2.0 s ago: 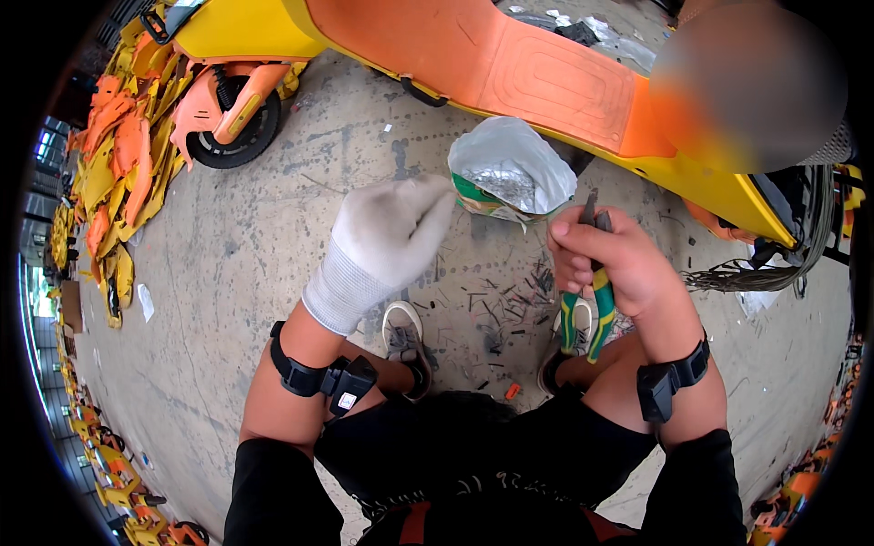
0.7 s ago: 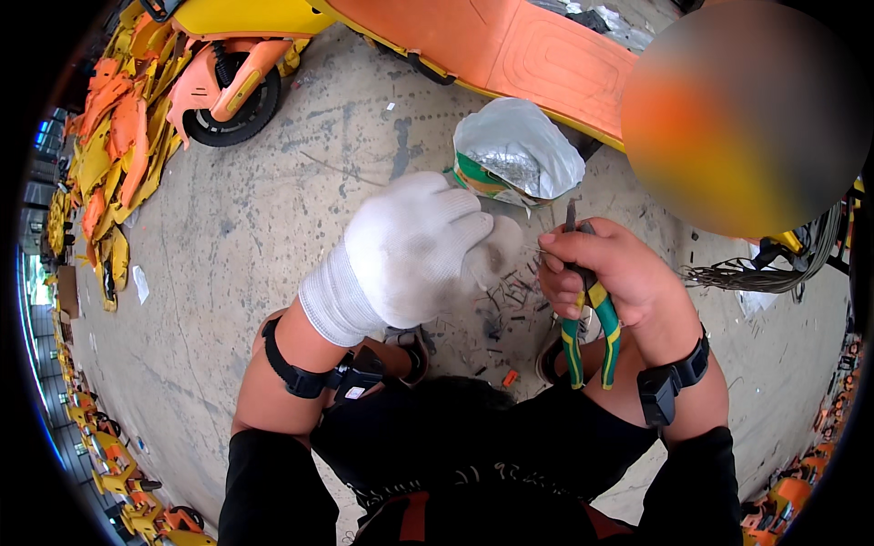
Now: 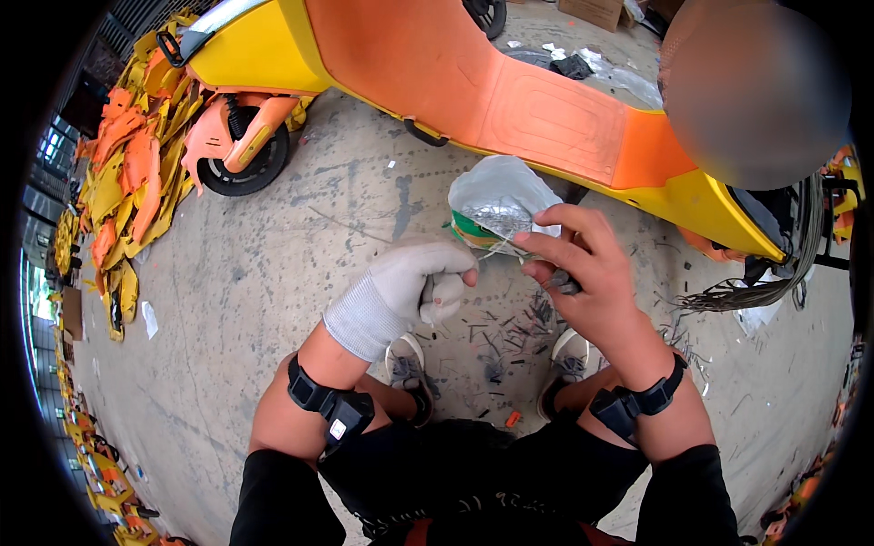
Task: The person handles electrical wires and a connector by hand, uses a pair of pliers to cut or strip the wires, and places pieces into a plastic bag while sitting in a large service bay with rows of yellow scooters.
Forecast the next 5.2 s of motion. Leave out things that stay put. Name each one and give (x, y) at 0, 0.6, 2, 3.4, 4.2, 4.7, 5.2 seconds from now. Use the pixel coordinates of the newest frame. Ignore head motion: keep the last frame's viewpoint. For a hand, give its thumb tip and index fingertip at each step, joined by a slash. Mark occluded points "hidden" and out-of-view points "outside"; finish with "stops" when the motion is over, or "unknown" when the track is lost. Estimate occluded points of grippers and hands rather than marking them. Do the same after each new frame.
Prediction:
green and yellow pliers: (564, 280) (569, 301) (591, 239) (563, 235) (541, 257) (574, 229) (520, 270)
thin grey cable with red core: hidden hidden (446, 297) (442, 251) (487, 226) (441, 198) (463, 209)
thin stripped wire strands: (493, 251) (513, 251) hidden hidden hidden hidden hidden
left hand: (460, 261)/(466, 279) (475, 267)/(480, 254) (462, 311)/(454, 305) (435, 221)/(441, 228) (469, 197)/(484, 201) (426, 187)/(447, 190) (444, 188)/(462, 191)
right hand: (537, 269)/(527, 242) (538, 251)/(545, 280) (578, 238)/(592, 253) (543, 244)/(551, 248) (507, 245)/(518, 242) (541, 214)/(547, 224) (485, 263)/(498, 258)

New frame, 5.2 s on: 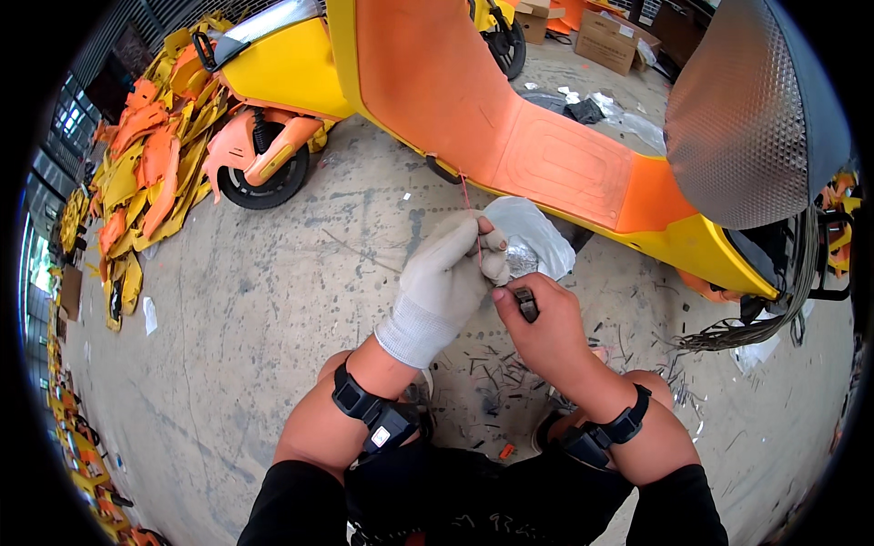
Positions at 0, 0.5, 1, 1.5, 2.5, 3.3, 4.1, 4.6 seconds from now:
green and yellow pliers: (527, 304) (584, 277) (555, 301) (560, 297) (566, 307) (569, 300) (601, 296) (583, 275)
thin grey cable with red core: (479, 246) (524, 276) (519, 289) (527, 295) (524, 295) (531, 302) (528, 266) (513, 263)
left hand: (465, 225)/(481, 229) (503, 264)/(510, 279) (511, 295)/(510, 306) (514, 298)/(515, 309) (513, 304)/(514, 310) (515, 304)/(522, 318) (518, 275)/(526, 275) (494, 260)/(508, 259)
right hand: (496, 296)/(507, 293) (548, 267)/(546, 244) (537, 301)/(526, 284) (531, 304)/(536, 292) (537, 307)/(537, 294) (539, 307)/(542, 299) (643, 217)/(621, 231) (603, 237)/(583, 213)

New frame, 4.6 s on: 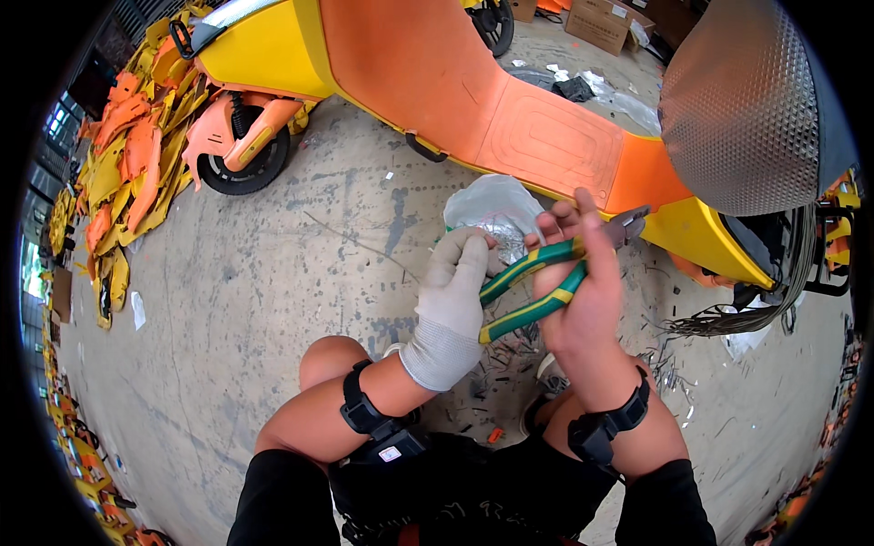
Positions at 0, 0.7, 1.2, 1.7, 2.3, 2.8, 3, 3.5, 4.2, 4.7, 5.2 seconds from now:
green and yellow pliers: (571, 259) (527, 256) (530, 265) (532, 275) (533, 277) (532, 281) (532, 267) (577, 266) (549, 274) (555, 260) (570, 262)
thin grey cable with red core: (494, 246) (471, 206) (506, 232) (506, 251) (505, 257) (503, 255) (500, 239) (512, 269) (515, 289) (492, 258) (502, 264)
left hand: (474, 242)/(490, 242) (452, 226)/(459, 217) (491, 253)/(494, 246) (493, 262)/(500, 264) (490, 259)/(497, 259) (486, 257)/(498, 260) (475, 246)/(486, 249) (489, 266)/(492, 271) (499, 281)/(509, 297) (446, 235)/(459, 245) (459, 240)/(471, 247)
right hand: (592, 219)/(571, 193) (528, 327)/(498, 245) (529, 337)/(508, 251) (544, 338)/(513, 255) (541, 338)/(509, 278) (546, 351)/(502, 280) (538, 329)/(506, 256) (533, 266)/(539, 249) (521, 288)/(521, 279) (533, 272)/(539, 264) (533, 258)/(538, 238)

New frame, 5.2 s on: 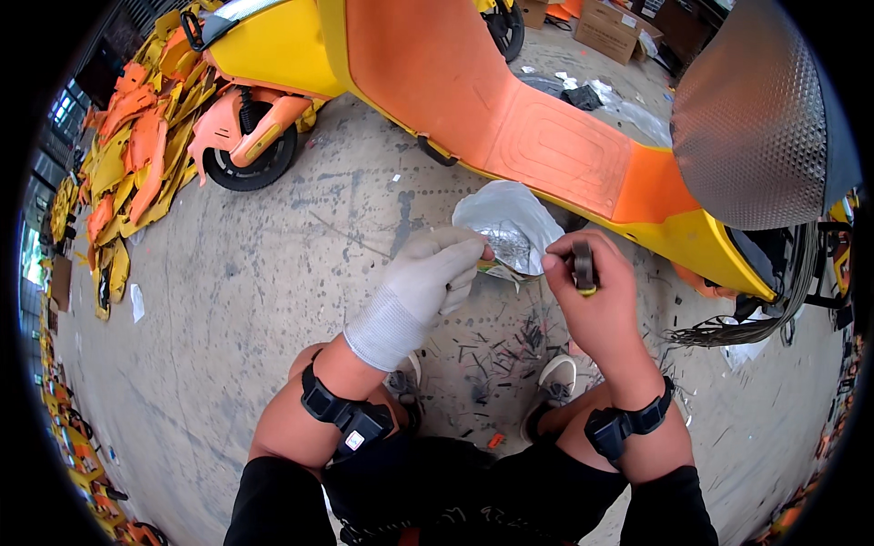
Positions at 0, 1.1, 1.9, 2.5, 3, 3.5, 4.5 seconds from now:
green and yellow pliers: (583, 270) (575, 297) (573, 274) (562, 314) (570, 307) (586, 293) (566, 302)
thin grey cable with red core: (516, 270) (527, 280) (534, 283) stops
left hand: (474, 245)/(486, 253) (505, 287)/(507, 284) (524, 288)/(522, 284) (521, 286)/(526, 301) (512, 291)/(515, 307) (503, 305)/(506, 315) (523, 302)/(524, 294)
right hand: (547, 266)/(553, 246) (552, 261)/(550, 291) (538, 269)/(547, 285) (548, 260)/(540, 290) (565, 255)/(559, 284) (585, 243)/(566, 270) (548, 259)/(530, 278)

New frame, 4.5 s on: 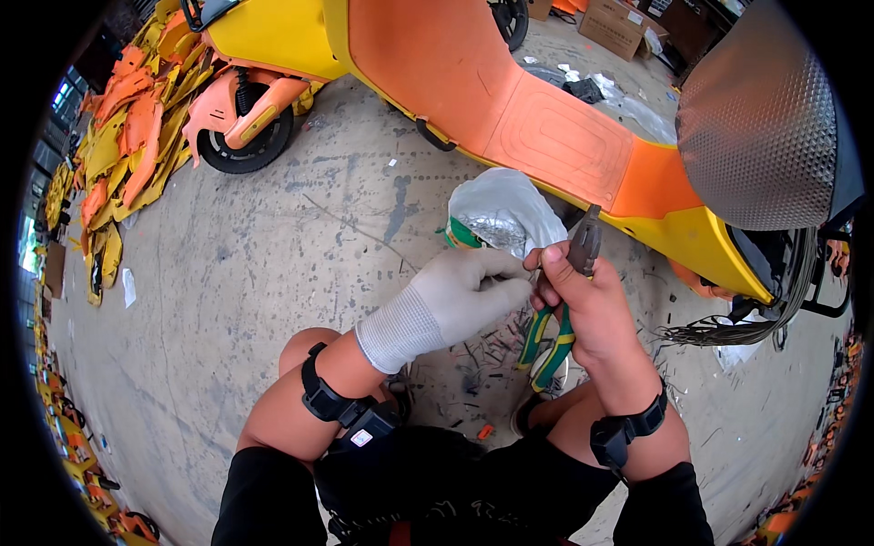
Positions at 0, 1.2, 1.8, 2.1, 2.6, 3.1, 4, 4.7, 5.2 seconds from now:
green and yellow pliers: (565, 293) (591, 293) (581, 297) (570, 296) (574, 275) (597, 260) (586, 303) (590, 302) (569, 280)
thin grey cable with red core: (533, 278) (549, 298) (528, 284) (529, 289) (522, 271) (514, 265) stops
left hand: (521, 291)/(522, 284) (476, 291)/(475, 298) (484, 260)/(479, 264) (525, 302)/(525, 314) (499, 280)/(494, 279) (466, 245)/(472, 265) (474, 262)/(478, 285) (476, 259)/(481, 288) (480, 294)/(486, 284)
right hand: (548, 248)/(529, 267) (578, 244)/(580, 278) (566, 251)/(565, 278) (549, 252)/(544, 281) (542, 246)/(547, 278) (559, 240)/(560, 236) (539, 282)/(545, 263) (544, 277)/(552, 259) (535, 262)/(542, 286)

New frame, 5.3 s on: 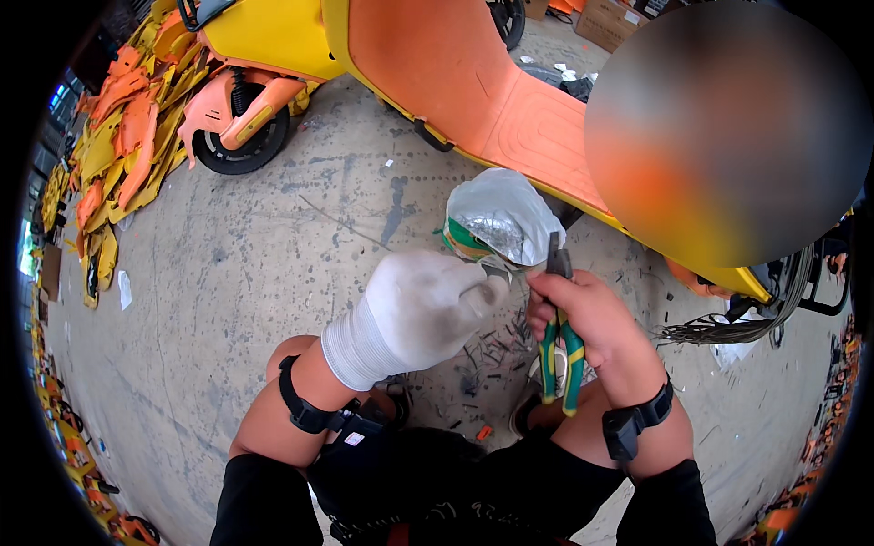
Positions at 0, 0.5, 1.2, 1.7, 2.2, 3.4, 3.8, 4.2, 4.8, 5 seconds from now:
green and yellow pliers: (560, 311) (593, 268) (578, 268) (574, 297) (571, 279) (593, 265) (591, 273) (583, 275) (558, 279) (551, 281)
thin grey cable with red core: (512, 272) (510, 262) (514, 270) (516, 264) (512, 261) (526, 263) (525, 265) (512, 265) (495, 262) (491, 257)
left hand: (479, 299)/(486, 292) (458, 247)/(464, 264) (485, 280)/(483, 297) (480, 265)/(475, 269) (470, 267)/(473, 287) (472, 223)/(492, 254) (435, 189)/(488, 231) (419, 180)/(481, 204) (401, 180)/(452, 183) (405, 184)/(452, 191)
right hand: (531, 274)/(538, 301) (557, 260)/(556, 239) (538, 273)/(542, 268) (553, 244)/(543, 264) (552, 270)/(547, 240) (577, 229)/(568, 245) (577, 236)/(564, 247) (542, 261)/(541, 266) (520, 270)/(524, 280) (514, 274)/(518, 284)

